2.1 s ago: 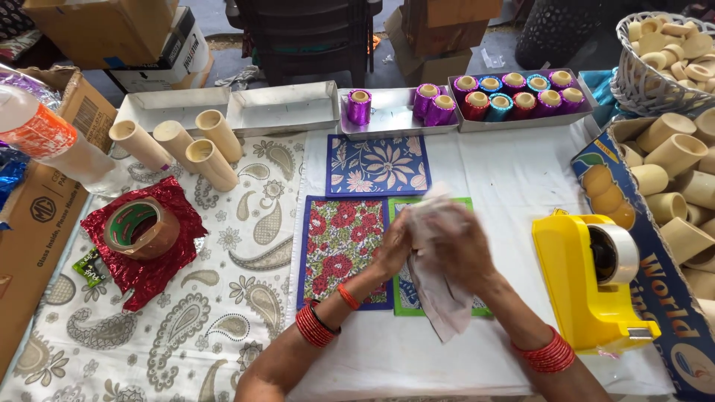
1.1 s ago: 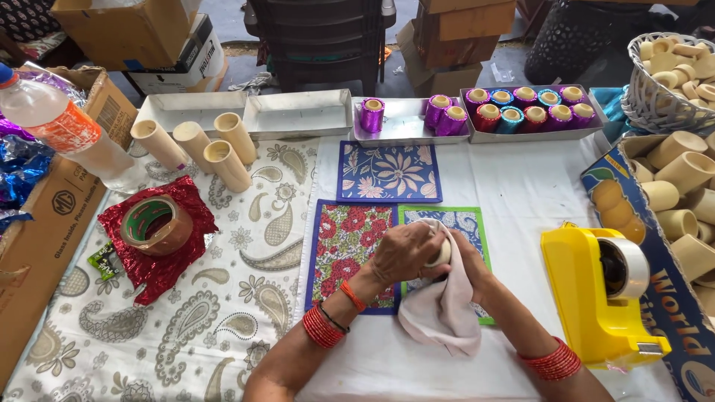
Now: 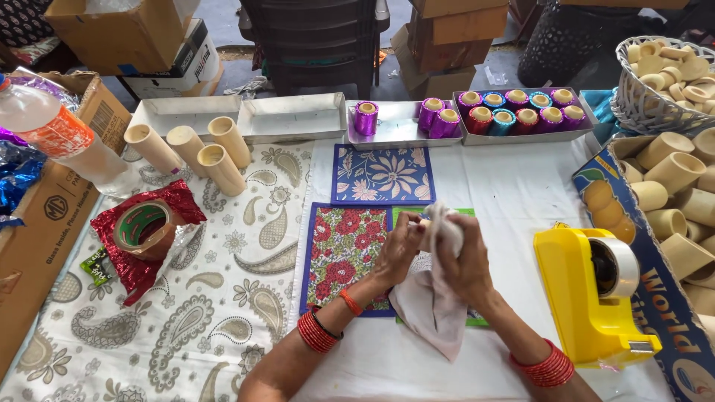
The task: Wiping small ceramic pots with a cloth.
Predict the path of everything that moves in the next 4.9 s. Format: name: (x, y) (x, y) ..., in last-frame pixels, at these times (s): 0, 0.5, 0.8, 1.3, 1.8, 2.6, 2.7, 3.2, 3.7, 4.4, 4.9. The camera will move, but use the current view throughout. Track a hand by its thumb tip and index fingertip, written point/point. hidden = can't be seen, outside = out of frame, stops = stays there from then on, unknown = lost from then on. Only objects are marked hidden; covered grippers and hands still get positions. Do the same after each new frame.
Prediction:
pale pinkish-white cloth: (436, 290) (439, 303) (434, 292) (428, 294) (435, 301) (438, 310) (436, 305) (430, 302) (425, 306) (432, 309) (429, 302)
small beige ceramic pot: (428, 231) (433, 250) (424, 244) (424, 246) (424, 248) (433, 261) (428, 251) hidden hidden (422, 248) hidden
left hand: (418, 226)/(421, 223) (443, 260)/(434, 230) (408, 228)/(411, 209) (405, 227)/(424, 240) (432, 247)/(421, 235) (440, 271)/(433, 254) (442, 260)/(426, 235) (420, 235)/(416, 236) (413, 233)/(417, 234) (429, 243)/(416, 223) (420, 236)/(418, 231)
right hand: (447, 231)/(453, 219) (448, 227)/(432, 224) (450, 226)/(438, 222) (414, 265)/(428, 238) (440, 235)/(428, 238) (434, 239)/(420, 253) (439, 234)/(422, 241) (430, 243)/(435, 226) (428, 250)/(437, 225) (439, 234)/(423, 238) (427, 247)/(440, 226)

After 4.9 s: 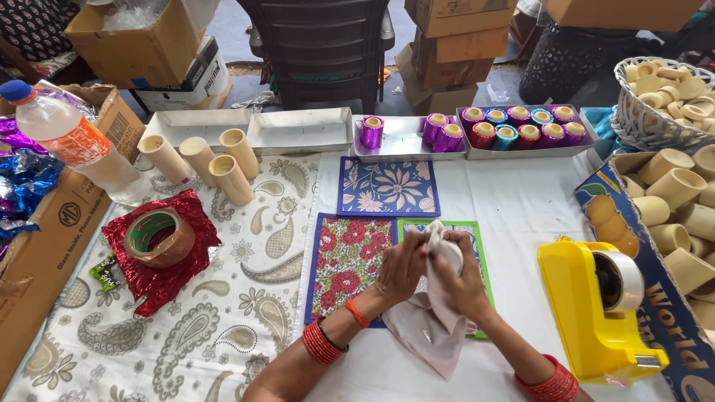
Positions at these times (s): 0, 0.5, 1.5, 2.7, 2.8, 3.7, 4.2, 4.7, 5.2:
left hand: (424, 247)/(422, 242) (420, 243)/(430, 241) (428, 260)/(429, 241) (429, 245)/(420, 236) (416, 241)/(422, 245) (426, 244)/(424, 241) (420, 243)/(425, 248) (443, 271)/(430, 243) (421, 247)/(416, 237)
right hand: (431, 258)/(444, 237) (438, 255)/(449, 235) (432, 261)/(444, 235) (438, 250)/(441, 233) (428, 262)/(444, 234) (438, 250)/(442, 232) (433, 254)/(446, 231) (442, 244)/(425, 253) (425, 266)/(433, 237)

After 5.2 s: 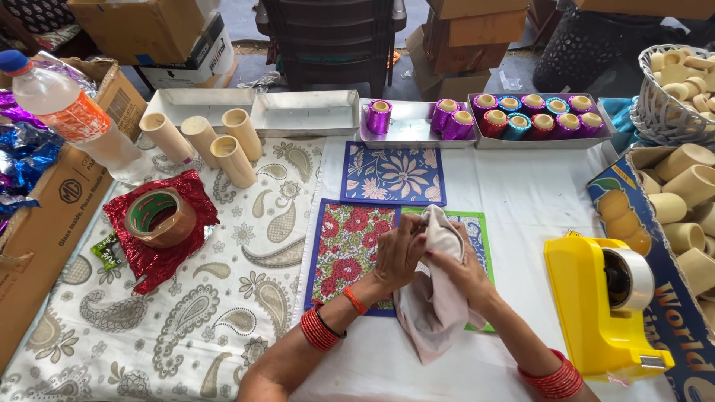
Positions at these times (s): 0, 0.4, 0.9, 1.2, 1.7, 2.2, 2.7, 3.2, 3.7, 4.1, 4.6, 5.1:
small beige ceramic pot: (436, 250) (436, 249) (429, 249) (432, 250) (424, 230) (431, 233) (437, 235) (445, 238) (438, 238) (434, 239) (434, 243) hidden
left hand: (425, 234)/(420, 224) (436, 254)/(429, 229) (439, 256)/(430, 233) (438, 264)/(430, 231) (414, 216)/(430, 213) (413, 237)/(434, 226) (415, 235)/(431, 228) (433, 231)/(447, 216) (412, 219)/(438, 219) (418, 219)/(442, 222) (412, 216)/(444, 227) (420, 220)/(438, 219)
right hand: (428, 254)/(437, 224) (448, 230)/(432, 235) (447, 237)/(444, 223) (453, 234)/(436, 229) (452, 239)/(456, 220) (419, 261)/(416, 231) (418, 262)/(411, 235) (465, 230)/(468, 210) (427, 252)/(438, 236) (459, 229)/(462, 222) (462, 222)/(457, 221) (448, 237)/(461, 220)

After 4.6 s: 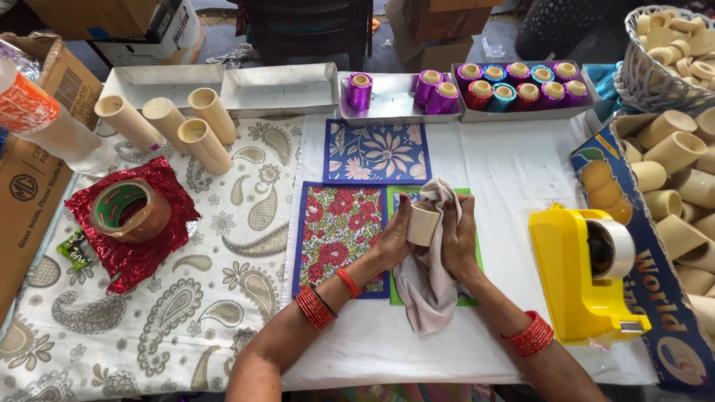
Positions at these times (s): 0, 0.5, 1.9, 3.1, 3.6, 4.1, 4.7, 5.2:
pale pinkish-white cloth: (431, 268) (426, 262) (435, 253) (435, 255) (429, 260) (421, 259) (420, 260) (440, 258)
small beige ceramic pot: (422, 224) hidden (425, 210) (421, 218) (419, 220) hidden hidden (430, 216)
left hand: (400, 198)/(432, 208) (409, 201)/(426, 199) (430, 211)/(433, 191) (405, 199)/(433, 198) (424, 219)/(426, 201) (413, 211)/(425, 194) (411, 208)/(427, 197) (423, 210)/(434, 192)
right hand: (451, 203)/(446, 201) (437, 218)/(450, 201) (448, 207)/(453, 192) (450, 207)/(452, 191) (443, 210)/(441, 190) (418, 227)/(419, 197) (420, 233)/(417, 205) (456, 206)/(452, 186)

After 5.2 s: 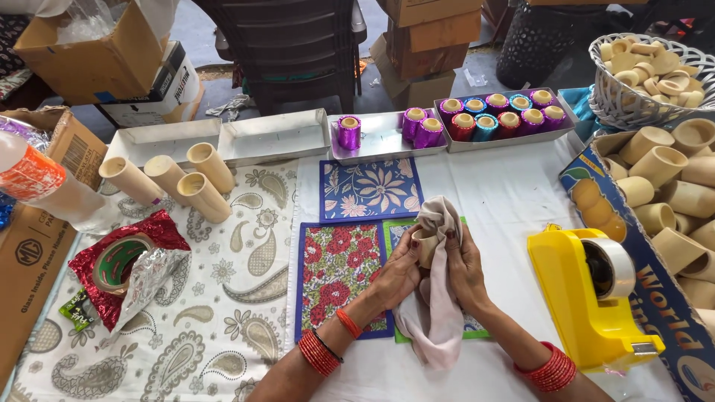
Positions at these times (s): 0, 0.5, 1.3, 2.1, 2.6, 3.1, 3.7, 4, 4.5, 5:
pale pinkish-white cloth: (438, 288) (437, 288) (417, 287) (418, 292) (427, 281) (432, 314) (434, 306) (431, 309) (442, 282) (440, 301)
small beige ceramic pot: (425, 247) (423, 253) hidden hidden (414, 249) (410, 260) (412, 265) (410, 265) (422, 238) (407, 248)
left hand: (417, 241)/(427, 222) (418, 245)/(427, 238) (394, 231)/(412, 221) (392, 236)/(411, 226) (403, 241)/(406, 233) (429, 260)/(397, 242) (423, 264)/(407, 249) (422, 264)/(401, 249) (419, 236)/(424, 220) (414, 244)/(411, 225)
right hand: (449, 235)/(443, 215) (441, 239)/(435, 218) (424, 247)/(422, 217) (416, 254)/(410, 234) (431, 243)/(428, 224) (440, 285)/(436, 265) (440, 277)/(436, 258) (439, 281)/(435, 263) (458, 248)/(446, 234) (445, 261)/(440, 241)

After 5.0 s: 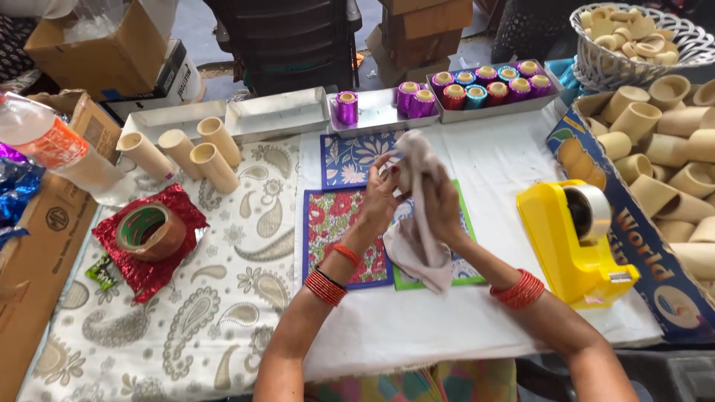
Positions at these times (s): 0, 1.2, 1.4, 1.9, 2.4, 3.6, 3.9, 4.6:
pale pinkish-white cloth: (421, 218) (411, 189) (416, 197) (413, 186) (418, 197) (394, 205) (403, 199) (402, 197)
small beige ceramic pot: (391, 175) (397, 151) (405, 155) (404, 156) (385, 152) (391, 155) (401, 157) hidden
left hand: (397, 168)/(395, 155) (399, 141)/(402, 131) (396, 142)/(406, 138) (392, 146)/(407, 141) (374, 144)/(382, 142) (382, 155)/(387, 146) (384, 153)/(392, 151) (386, 154)/(397, 149)
right hand: (425, 179)/(421, 163) (420, 146)/(412, 136) (421, 145)/(411, 137) (422, 139)/(416, 129) (429, 153)/(430, 154) (401, 158)/(409, 131) (416, 149)/(415, 127) (407, 159)/(409, 133)

